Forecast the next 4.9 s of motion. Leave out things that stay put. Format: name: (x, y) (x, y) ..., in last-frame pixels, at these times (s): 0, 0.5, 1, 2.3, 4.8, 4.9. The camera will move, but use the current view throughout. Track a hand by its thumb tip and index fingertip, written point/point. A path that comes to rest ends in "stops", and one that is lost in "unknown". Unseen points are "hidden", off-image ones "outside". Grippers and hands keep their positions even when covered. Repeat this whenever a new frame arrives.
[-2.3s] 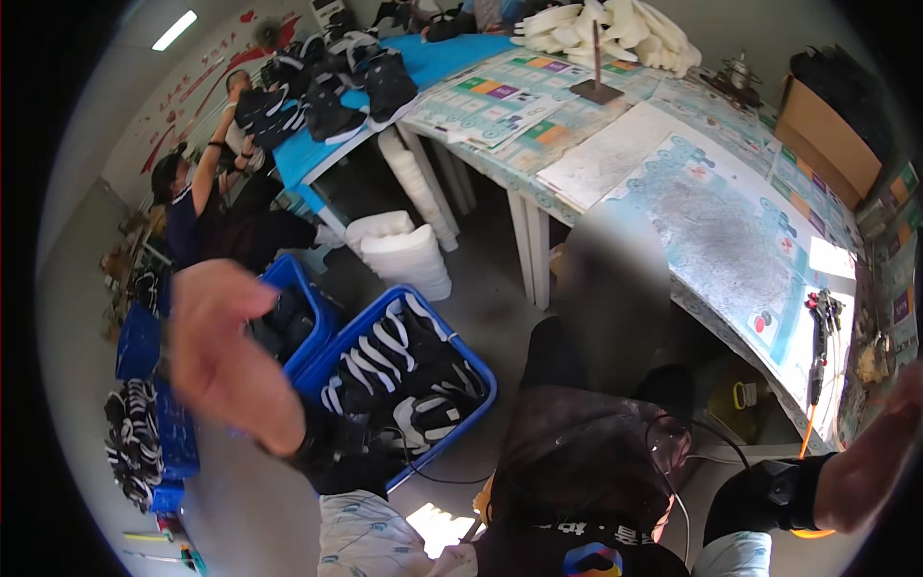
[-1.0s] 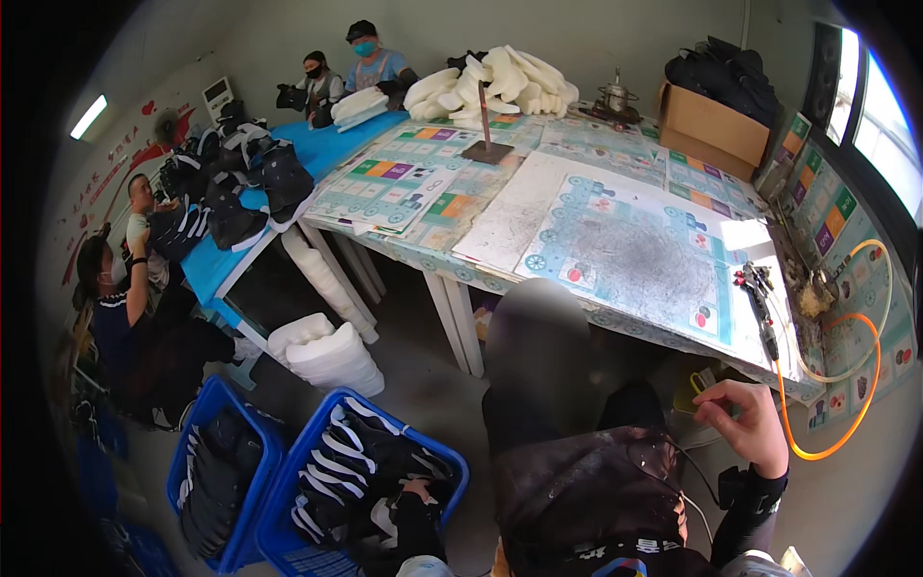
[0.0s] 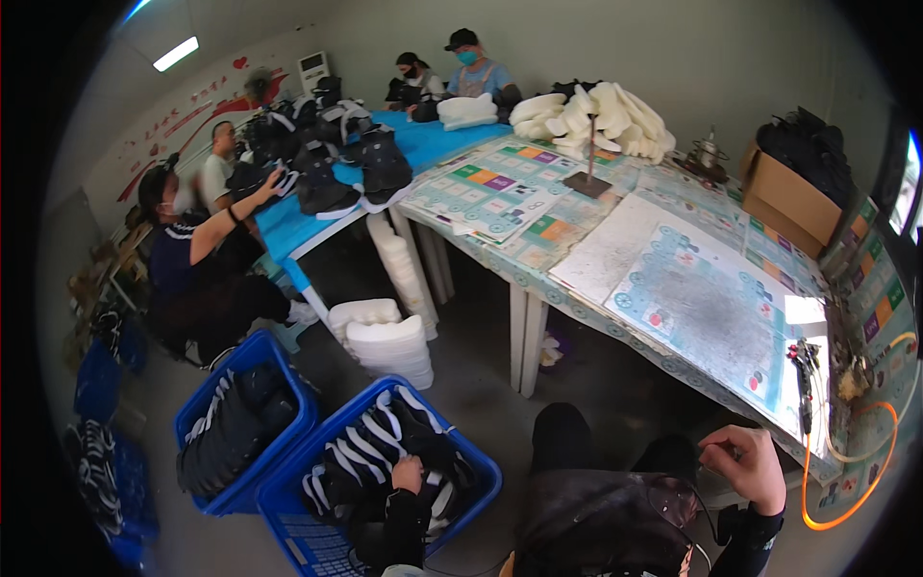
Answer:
black shoe upper with white lining: (427, 498) (715, 483) (797, 469) (819, 466) (658, 385) (649, 377)
left hand: (421, 464)/(419, 465) (500, 448)/(494, 447) (620, 461)/(631, 439) (625, 460)/(629, 442) (597, 401)/(595, 389) (591, 399)/(587, 386)
right hand: (711, 449)/(707, 442) (604, 456)/(618, 403) (669, 463)/(680, 441) (670, 465)/(684, 441) (657, 431)/(659, 421) (656, 433)/(657, 423)

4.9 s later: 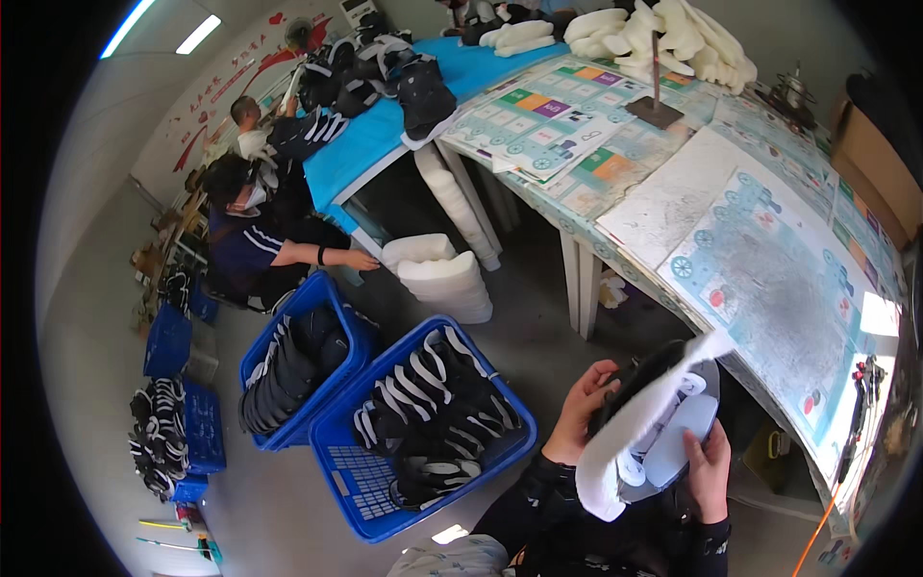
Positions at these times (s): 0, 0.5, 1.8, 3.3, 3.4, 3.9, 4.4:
black shoe upper with white lining: (652, 426) (629, 429) (643, 465) (664, 470) (666, 468) (684, 465) (693, 469)
left hand: (617, 384)/(616, 367) (539, 337)/(547, 328) (599, 411)/(607, 399) (634, 448)/(648, 420) (636, 451)/(648, 420) (634, 439)/(650, 415) (635, 436)/(654, 425)
right hand: (686, 431)/(691, 417) (652, 429)/(658, 412) (681, 458)/(687, 435) (701, 463)/(710, 440) (702, 464)/(710, 441) (703, 470)/(711, 446) (702, 470)/(707, 454)

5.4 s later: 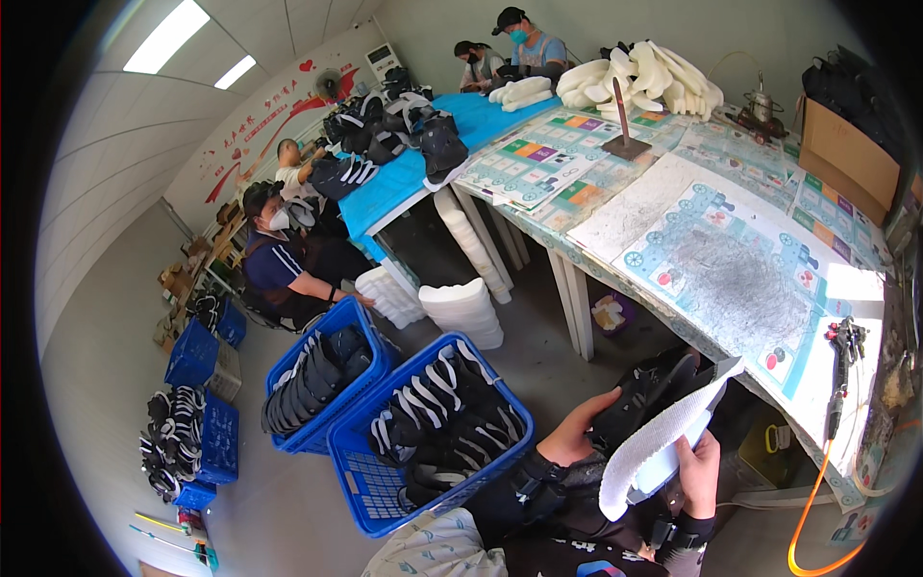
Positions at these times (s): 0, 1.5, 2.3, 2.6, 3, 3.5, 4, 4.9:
black shoe upper with white lining: (658, 423) (673, 422) (679, 413) (686, 416) (686, 416) (686, 420) (691, 424) (692, 413)
right hand: (677, 430)/(674, 426) (689, 429)/(686, 425) (688, 433)/(686, 426) (689, 438)/(689, 434) (689, 439)/(689, 434) (691, 444)/(694, 435) (694, 442)/(701, 424) (696, 439)/(699, 425)

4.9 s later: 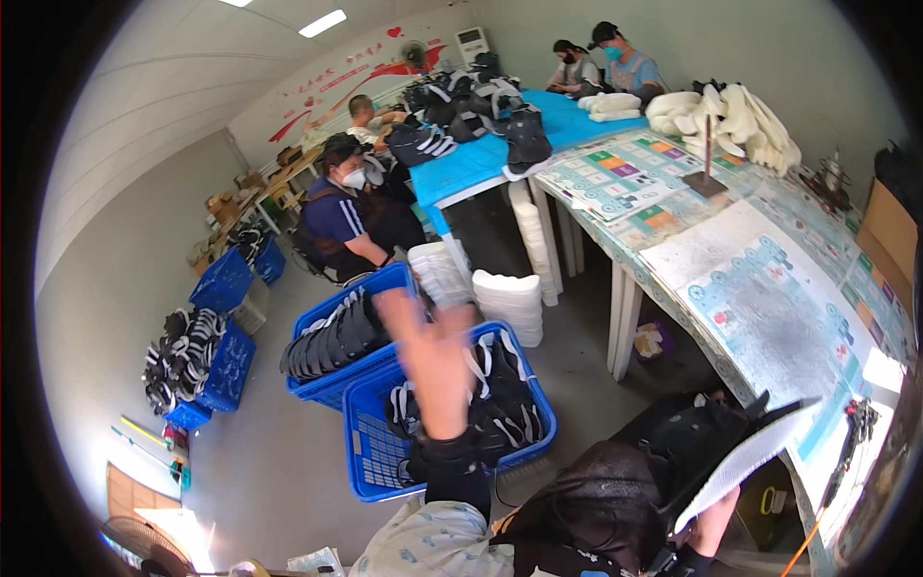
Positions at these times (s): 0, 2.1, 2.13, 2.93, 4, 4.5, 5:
black shoe upper with white lining: (710, 450) (712, 426) (713, 429) (720, 435) (715, 450) (719, 451) (686, 437)
left hand: (459, 308)/(420, 286) (665, 465)/(684, 385) (667, 464)/(687, 386) (648, 430)/(656, 389) (636, 429)/(655, 416) (647, 420)/(664, 417) (638, 389)/(651, 377)
right hand: (707, 476)/(712, 463) (696, 460)/(699, 445) (696, 460)/(698, 447) (705, 468)/(708, 456) (700, 467)/(701, 458) stops

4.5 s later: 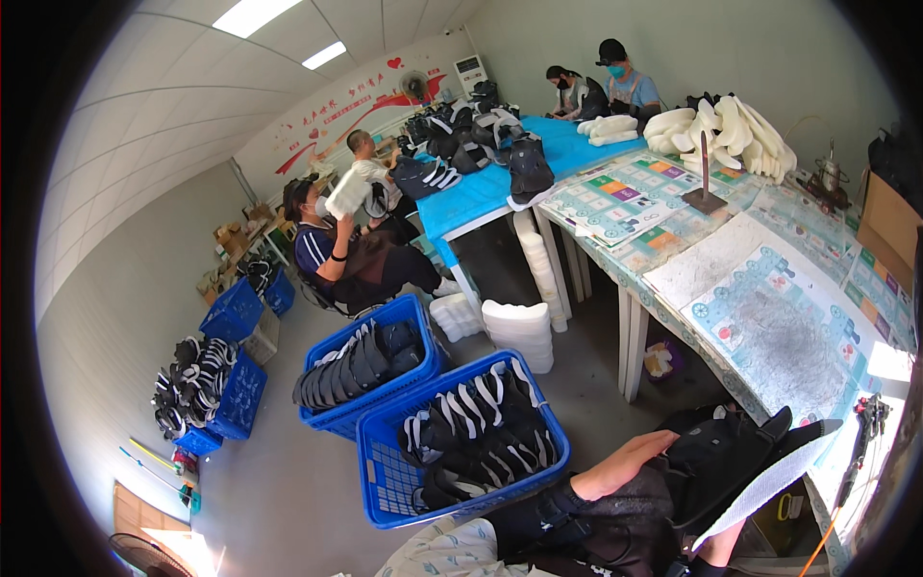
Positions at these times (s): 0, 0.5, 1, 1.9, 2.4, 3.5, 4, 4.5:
black shoe upper with white lining: (733, 464) (699, 452) (768, 369) (800, 373) (801, 308) (819, 346) (831, 330) (799, 338)
left hand: (661, 438)/(678, 434) (651, 408)/(663, 396) (680, 375)/(688, 345) (675, 339)/(680, 295) (773, 382)/(768, 310) (817, 311)/(826, 294) (829, 294)/(842, 280) (753, 307)/(775, 297)
right hand: (713, 481)/(716, 469) (713, 476)/(711, 472) (748, 433)/(744, 428) (766, 437)/(760, 428) (760, 400)/(750, 395) (773, 477)/(824, 319) (864, 423)/(872, 419) (855, 424)/(861, 420)

